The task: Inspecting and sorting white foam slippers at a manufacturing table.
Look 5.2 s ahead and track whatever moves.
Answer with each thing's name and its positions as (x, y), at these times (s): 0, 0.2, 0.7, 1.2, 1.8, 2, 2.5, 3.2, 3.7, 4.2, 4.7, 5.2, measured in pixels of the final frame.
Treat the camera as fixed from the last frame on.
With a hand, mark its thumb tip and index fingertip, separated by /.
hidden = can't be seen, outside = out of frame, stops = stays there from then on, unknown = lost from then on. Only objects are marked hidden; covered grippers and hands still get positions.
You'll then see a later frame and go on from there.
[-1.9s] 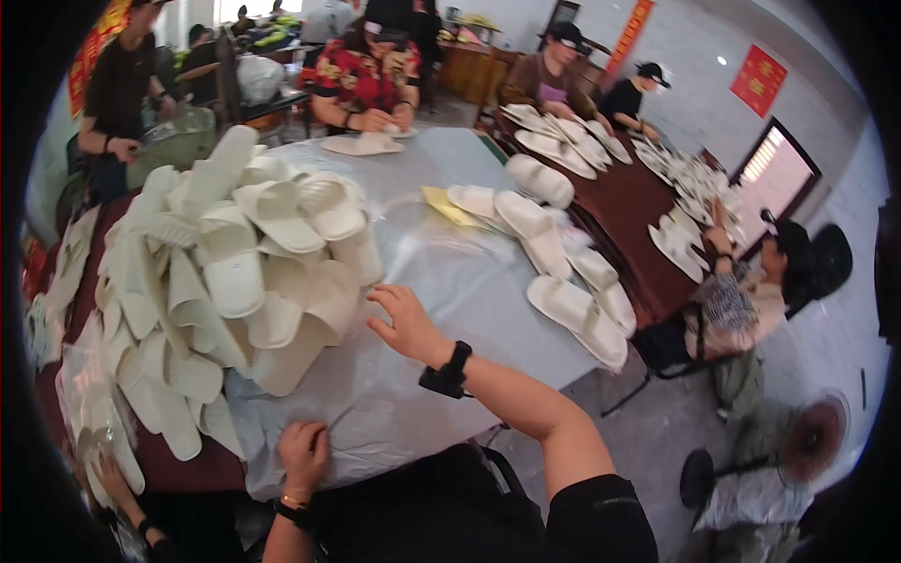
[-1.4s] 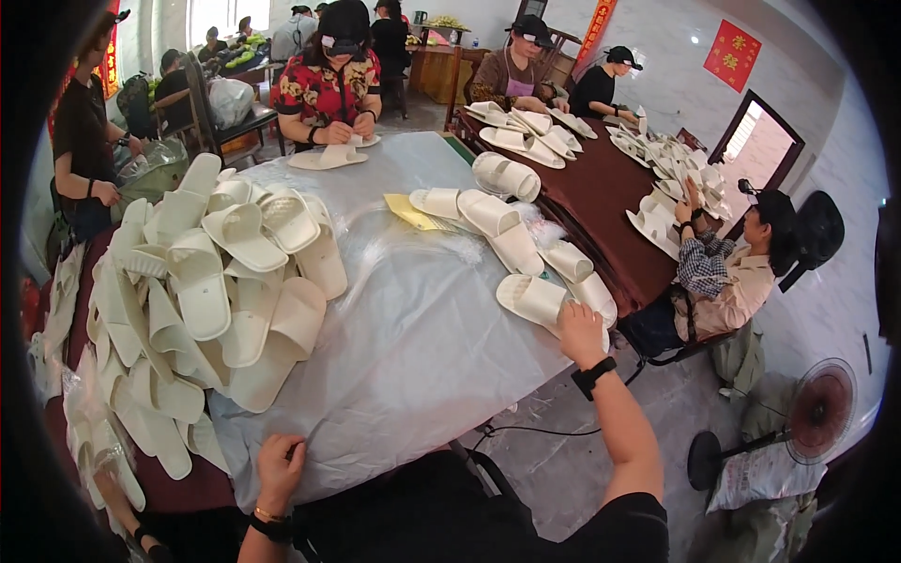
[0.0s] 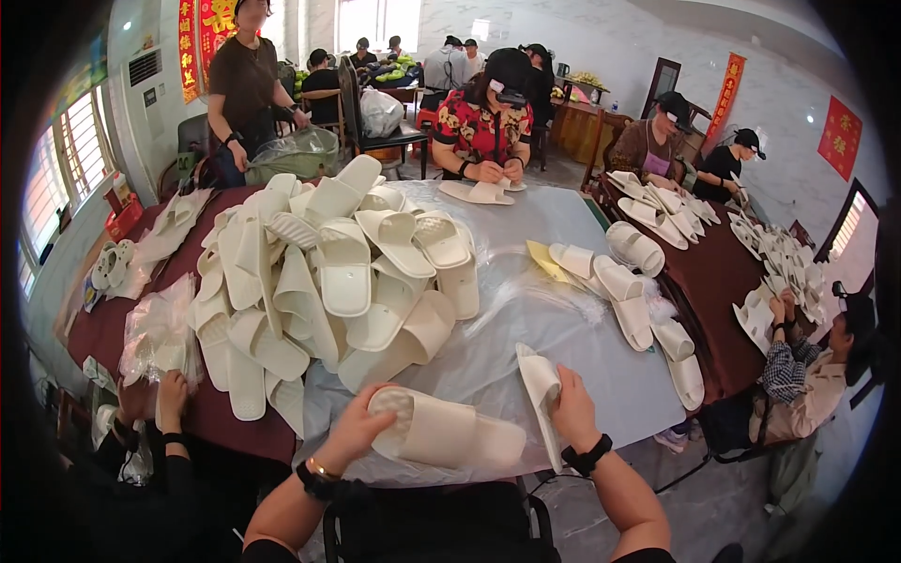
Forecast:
white foam slipper: (542, 404) (511, 420) (494, 426) stops
thin clear plastic tie: hidden hidden hidden hidden hidden (476, 317) (507, 335) (487, 444) (463, 448) (464, 436) (489, 458) (475, 458)
left hand: (404, 422)/(406, 395) (428, 381)/(422, 357) (440, 432)/(437, 397) (448, 438)/(444, 401) unknown
right hand: (554, 396)/(561, 365) (523, 414)/(525, 385) (521, 406)/(515, 387) (507, 331)/(494, 314) (483, 325)/(482, 323) (482, 332)/(481, 332) (510, 335)/(511, 336) (494, 459)/(498, 458) (475, 463)/(480, 462) (477, 439)/(480, 436) (533, 460)/(536, 459) (487, 478)/(496, 481)

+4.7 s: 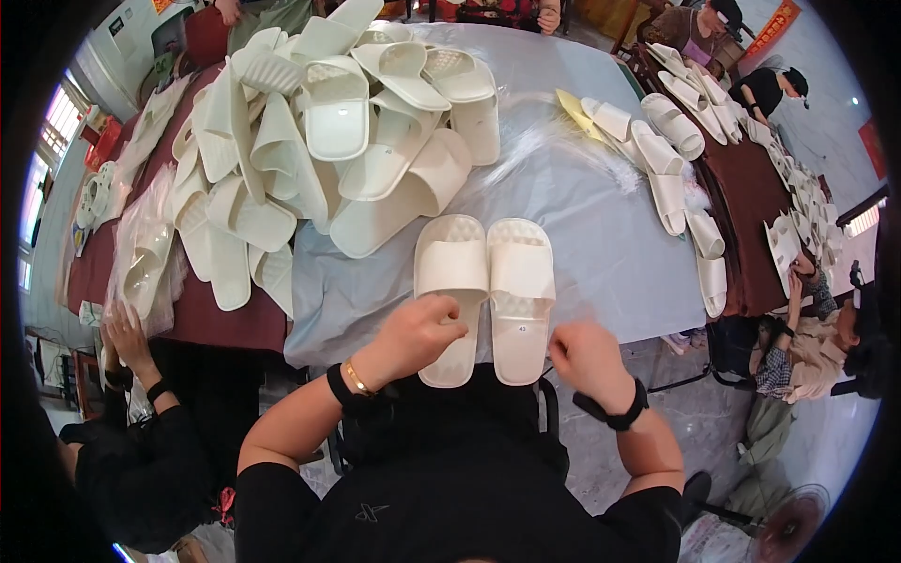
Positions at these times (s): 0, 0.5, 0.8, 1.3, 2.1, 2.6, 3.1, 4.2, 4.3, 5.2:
thin clear plastic tie: (507, 335) (490, 334) (453, 309) (480, 328) (463, 292) (465, 291) (490, 289) (499, 258) (499, 255) (507, 239)
left hand: (453, 330)/(459, 326) (451, 326)/(465, 313) (401, 286)/(405, 273) (410, 284)/(411, 266) (441, 233)/(433, 231) (442, 230)/(432, 229) (487, 229)/(483, 226) (497, 228)/(495, 224) (498, 225)/(495, 222) (488, 221)/(487, 220)
right hand: (556, 342)/(559, 341) (502, 359)/(512, 364) (492, 343)/(501, 348) (555, 387)/(559, 393) (483, 345)/(487, 350) (476, 347)/(481, 351) (492, 357)/(499, 358) (507, 316)/(506, 307) (509, 317)/(507, 305) (531, 285)/(536, 270)

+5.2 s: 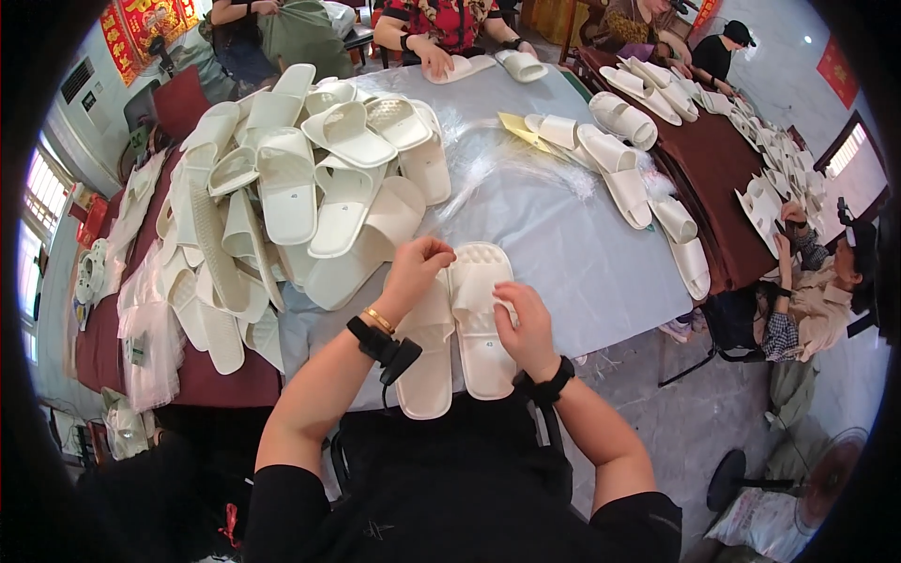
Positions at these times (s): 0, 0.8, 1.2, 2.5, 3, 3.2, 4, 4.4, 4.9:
thin clear plastic tie: (467, 270) (448, 266) (449, 270) (448, 275) (439, 274) (434, 273) (446, 280) stops
left hand: (448, 256)/(448, 256) (435, 261)/(439, 263) (439, 265)/(444, 268) (440, 272)/(445, 279) (429, 269)/(429, 276) (422, 270)/(422, 278) (441, 281)/(441, 289) (445, 276)/(442, 274) (446, 279)/(441, 275)
right hand: (497, 310)/(497, 295) (461, 273)/(461, 269) (461, 272)/(460, 269) (461, 276)/(460, 275) (449, 281)/(448, 281) (445, 278)/(444, 277) (453, 282)/(452, 283) stops

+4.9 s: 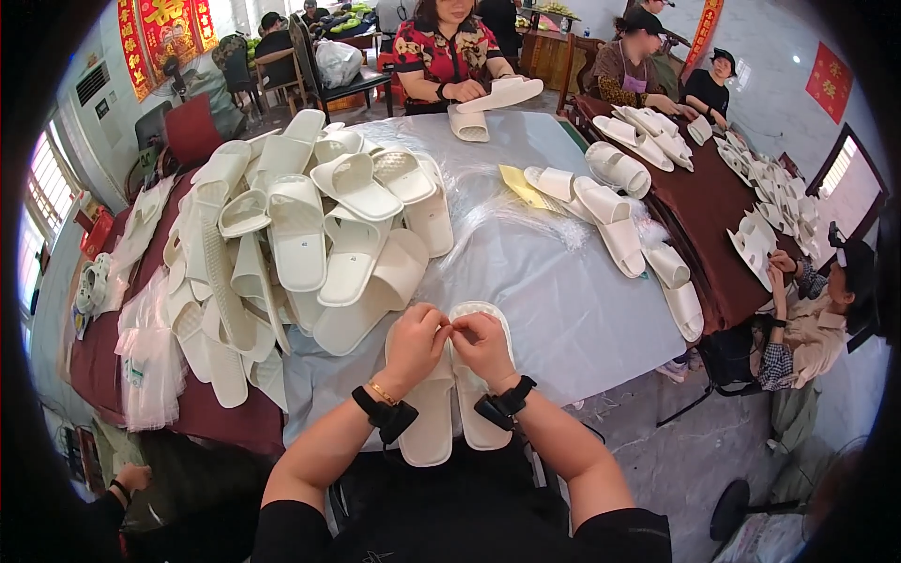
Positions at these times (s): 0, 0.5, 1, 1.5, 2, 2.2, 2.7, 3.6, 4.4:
white foam slipper: (427, 390) (427, 390) (427, 390) (419, 384) (417, 383) (417, 381) (413, 383) (417, 374) (420, 382)
left hand: (448, 329)/(444, 326) (453, 333)/(449, 324) (432, 330)/(429, 322) (437, 407)/(427, 406) (455, 400)/(436, 393) (454, 395)/(434, 394) (456, 398)/(438, 398) (463, 395)/(448, 396) (460, 398)/(439, 397)
right hand: (453, 331)/(454, 328) (458, 335)/(461, 329) (460, 333)/(462, 325) (503, 313)/(501, 304) (507, 324)/(506, 322) (506, 323)/(504, 322) (503, 327)/(503, 326) (506, 323)/(505, 320) (805, 248)/(766, 214)

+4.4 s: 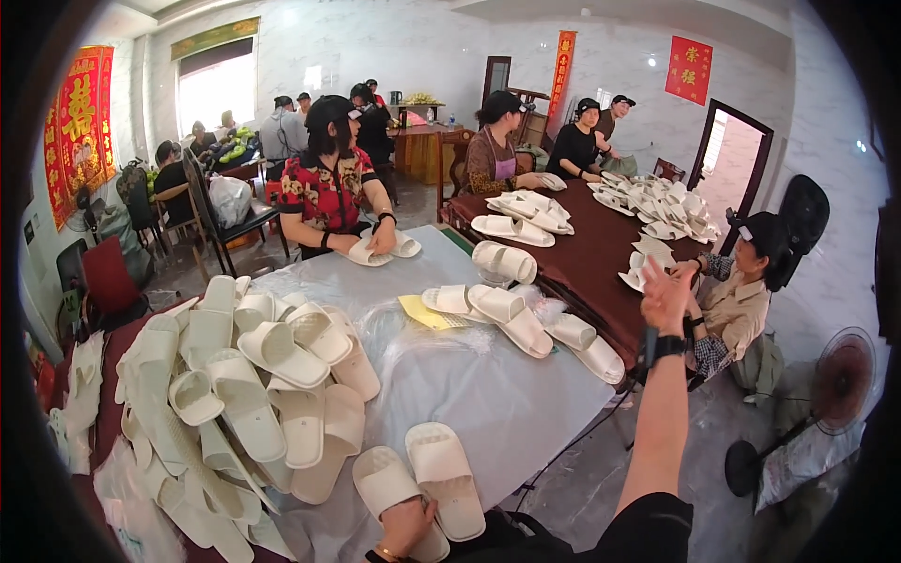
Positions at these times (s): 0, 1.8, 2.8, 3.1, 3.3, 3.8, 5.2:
right hand: (695, 267)/(649, 256) (505, 416)/(499, 422) stops

